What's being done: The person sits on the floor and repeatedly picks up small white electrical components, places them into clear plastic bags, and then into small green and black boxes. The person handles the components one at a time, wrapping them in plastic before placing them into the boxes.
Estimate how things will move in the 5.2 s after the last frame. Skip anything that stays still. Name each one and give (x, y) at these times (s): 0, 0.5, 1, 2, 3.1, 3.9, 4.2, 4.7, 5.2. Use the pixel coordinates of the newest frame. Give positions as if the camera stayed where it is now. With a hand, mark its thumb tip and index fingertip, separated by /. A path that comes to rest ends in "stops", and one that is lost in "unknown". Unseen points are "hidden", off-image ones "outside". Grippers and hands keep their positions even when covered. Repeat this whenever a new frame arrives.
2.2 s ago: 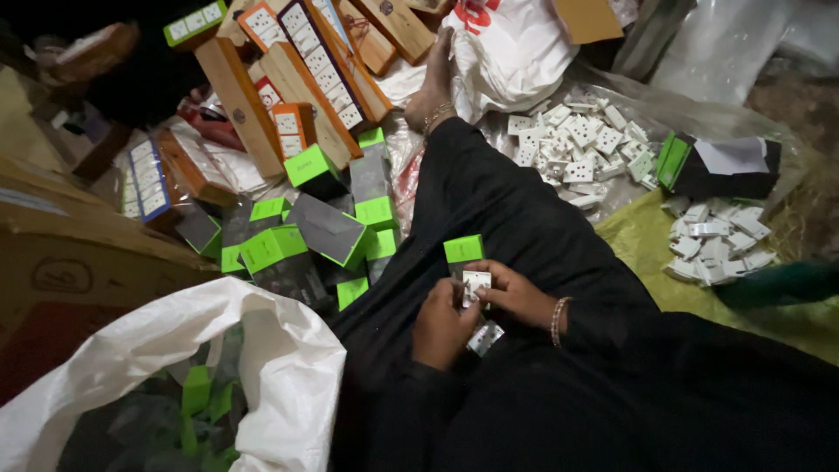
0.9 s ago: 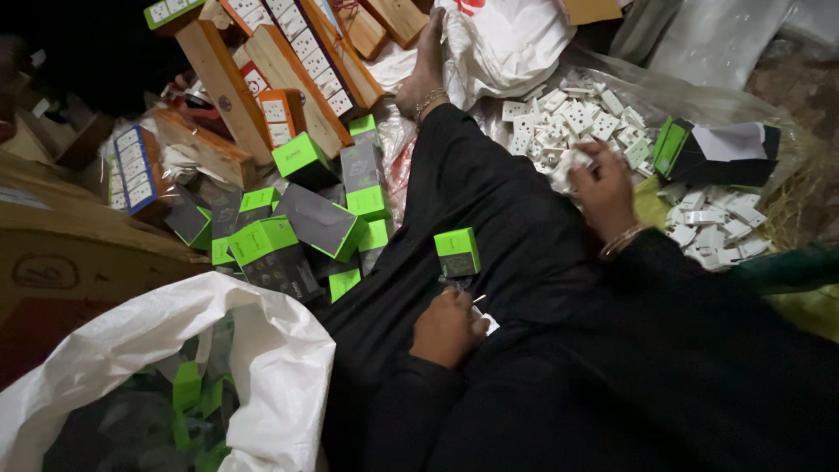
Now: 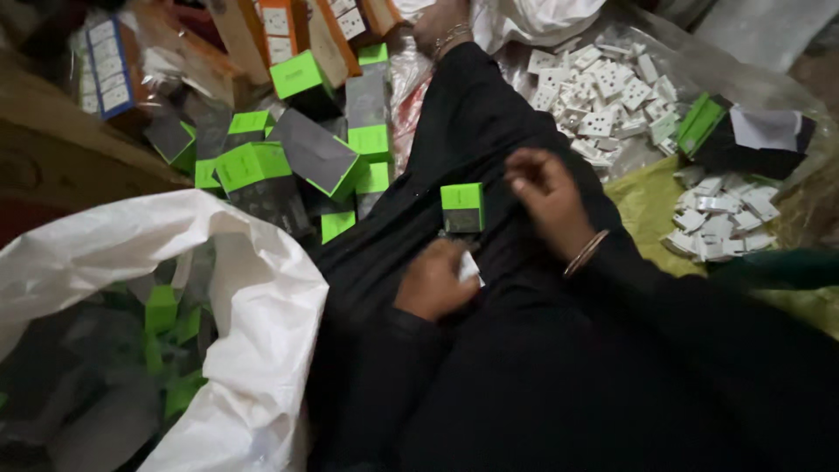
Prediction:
white electrical socket: (468, 267) (457, 250) (462, 252) (472, 258) (465, 266) (465, 266) (453, 271) (455, 274) (460, 274)
clear plastic wrapper: (468, 270) (460, 250) (464, 251) (477, 253) (466, 263) (471, 262) (460, 266) (461, 270) (472, 273)
left hand: (468, 274)/(461, 249) (437, 253)/(438, 241) (479, 275)/(438, 257) (482, 268)/(470, 272) (487, 279)/(448, 264) (482, 273)/(461, 278) (456, 262)/(455, 260) (478, 283)/(453, 282) (481, 288)/(459, 288)
right hand: (517, 184)/(518, 158) (467, 237)/(455, 227) (471, 227)/(464, 228) (480, 215)/(465, 231) (465, 229)/(464, 244) (460, 225)/(468, 234) (467, 242)/(450, 244) (474, 228)/(459, 256) (468, 227)/(456, 256)

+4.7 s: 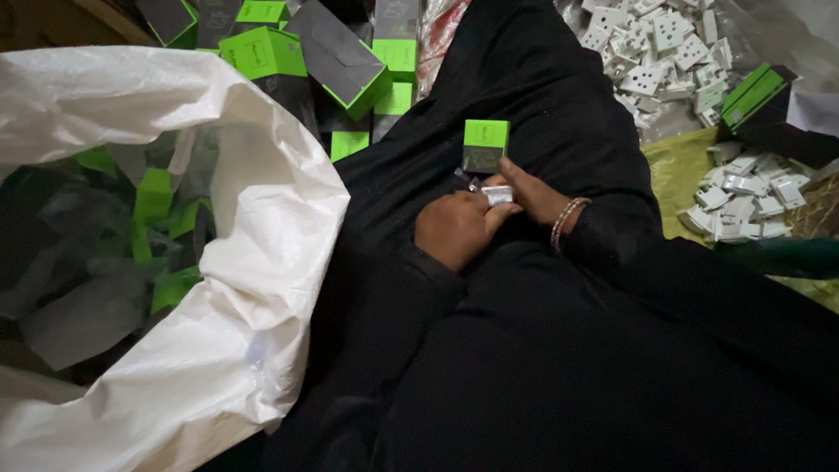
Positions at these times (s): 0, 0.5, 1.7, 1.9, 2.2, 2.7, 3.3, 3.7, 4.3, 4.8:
white electrical socket: (497, 197) (505, 194) (506, 168) (516, 159) (508, 157) (491, 181) (478, 185) (473, 183) (480, 193) (483, 181)
clear plastic wrapper: (496, 199) (509, 202) (502, 196) (492, 191) (493, 176) (488, 189) (469, 185) (441, 170) (453, 184) (454, 161)
left hand: (517, 211)/(486, 210) (518, 218)/(491, 216) (492, 200)/(488, 189) (465, 186)/(462, 181) (496, 209)/(474, 184) (490, 209)/(478, 168) (458, 191)/(464, 167) (443, 175)/(451, 163) (462, 173)/(457, 185) (460, 175)/(462, 179)
right hand: (509, 163)/(486, 192) (506, 157)/(486, 188) (521, 130)/(493, 168) (540, 124)/(503, 156) (531, 133)/(495, 152) (496, 160)/(489, 153) (487, 179)/(474, 168) (483, 186)/(470, 170) (480, 207)/(472, 188) (487, 197)/(480, 158)

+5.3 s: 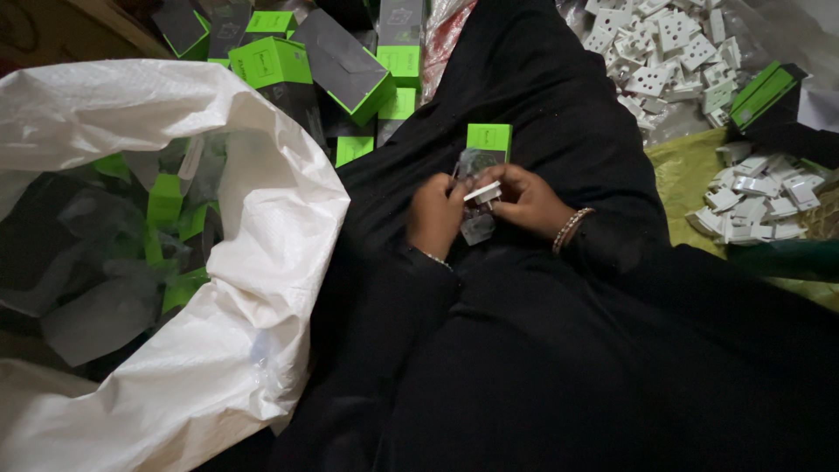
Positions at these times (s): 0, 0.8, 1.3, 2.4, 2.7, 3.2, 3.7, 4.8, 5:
white electrical socket: (482, 194) (470, 159) hidden hidden hidden hidden hidden hidden hidden
clear plastic wrapper: (467, 168) (475, 169) hidden (166, 250) hidden hidden hidden hidden hidden
small green and black box: (488, 146) (488, 146) (488, 146) (488, 146) (488, 146) (487, 150) (477, 182) (489, 184) (484, 183)
left hand: (466, 183)/(458, 193) (465, 162)/(462, 160) (551, 156)/(537, 122) (192, 260)/(76, 240) (453, 248)/(440, 223) (467, 179)/(456, 170) (482, 186)/(471, 155) (489, 205)/(479, 182) (494, 207)/(469, 174)
right hand: (493, 209)/(484, 183) (477, 209)/(473, 196) (483, 193)/(476, 167) (495, 178)/(489, 162) (502, 177)/(501, 128) (502, 185)/(505, 125) (493, 212)/(483, 147) (503, 197)/(489, 156) (501, 196)/(487, 154)

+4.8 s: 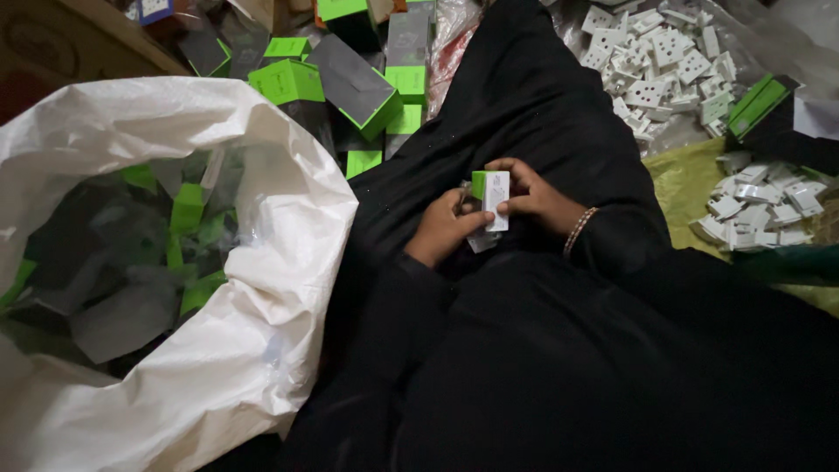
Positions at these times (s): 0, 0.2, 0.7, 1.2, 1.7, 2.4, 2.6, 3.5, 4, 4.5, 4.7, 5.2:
small green and black box: (490, 198) (486, 197) (484, 189) (483, 195) (485, 198) (469, 200) (473, 202) (473, 210) (450, 213) (467, 214) (482, 217) (437, 306)
torn cardboard box flap: hidden hidden hidden hidden (503, 222) (500, 227) (499, 229) (510, 152) (498, 171) (488, 188) (492, 182) (445, 203)
left hand: (490, 217)/(480, 196) (495, 219)/(470, 188) (494, 221)/(466, 193) (492, 216)/(467, 196) (480, 220)/(462, 191) (469, 221)/(447, 179) (468, 216)/(453, 189) (481, 230)/(449, 184) (439, 193)/(435, 189) (462, 206)/(446, 190) (470, 214)/(458, 197) (368, 319)/(356, 293)
right hand: (504, 209)/(489, 171) (502, 208)/(487, 169) (495, 207)/(490, 161) (504, 206)/(489, 168) (502, 205)/(484, 172) (499, 216)/(480, 179) (505, 214)/(476, 186) (523, 155)/(519, 140) (514, 170)/(502, 160) (490, 226)/(480, 186) (500, 213)/(483, 189) (511, 169)/(495, 159)

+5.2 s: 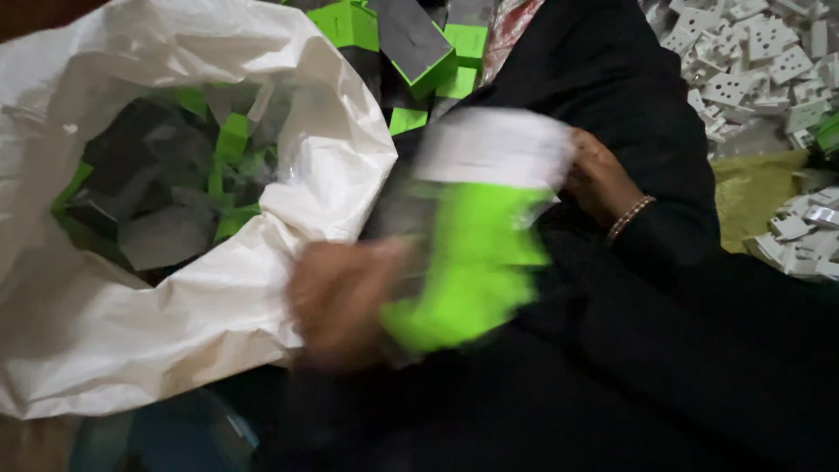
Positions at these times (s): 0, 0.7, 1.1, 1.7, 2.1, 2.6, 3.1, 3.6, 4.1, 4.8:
small green and black box: (465, 256) (320, 143) stops
white socket in clear wrapping: (551, 196) (551, 196) (520, 174) (533, 154) (536, 157) (545, 158) (552, 161) (550, 166) (535, 174) (550, 173)
crumpled clear plastic wrapper: hidden (417, 197) (417, 197) (417, 197) (418, 228) (372, 226) hidden hidden hidden hidden
left hand: (397, 252)/(391, 225) (523, 205)/(512, 186) (506, 193)/(496, 182) (516, 205)/(508, 188) (402, 227)/(395, 222) (345, 222)/(334, 216) (463, 238)/(451, 206) (508, 189)/(514, 173) (544, 216)/(499, 192) (549, 207)/(531, 211)
right hand: (561, 144)/(546, 132) (561, 145)/(554, 128) (556, 152)/(548, 136) (534, 171)/(532, 143) (534, 170)/(533, 143) (541, 164)/(534, 140) (555, 149)/(539, 141) (551, 157)/(541, 153) (533, 174)/(531, 171) (557, 149)/(539, 169)

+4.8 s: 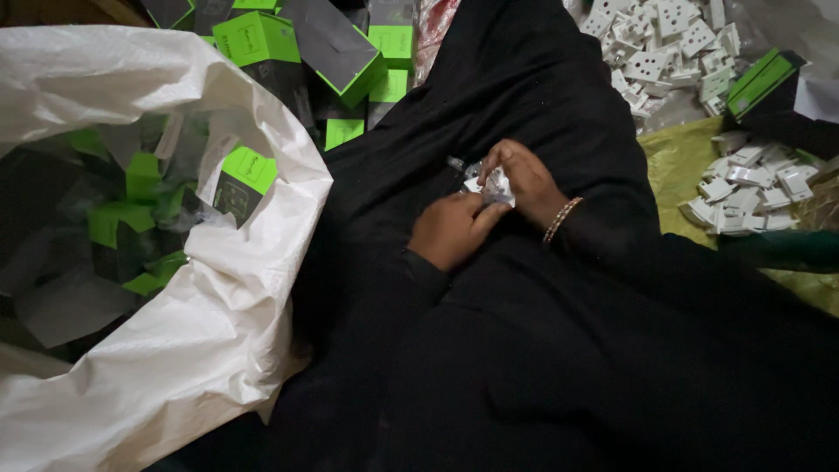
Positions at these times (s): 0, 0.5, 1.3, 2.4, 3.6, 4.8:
left hand: (503, 209)/(487, 213) (501, 208)/(485, 231) (505, 220)/(468, 218) (499, 208)/(476, 207) (481, 206)/(486, 180) (474, 213)/(477, 204)
right hand: (504, 148)/(489, 169) (504, 145)/(489, 165) (485, 161)/(485, 188) (483, 175)/(479, 200) (493, 152)/(471, 192) (498, 145)/(486, 161)

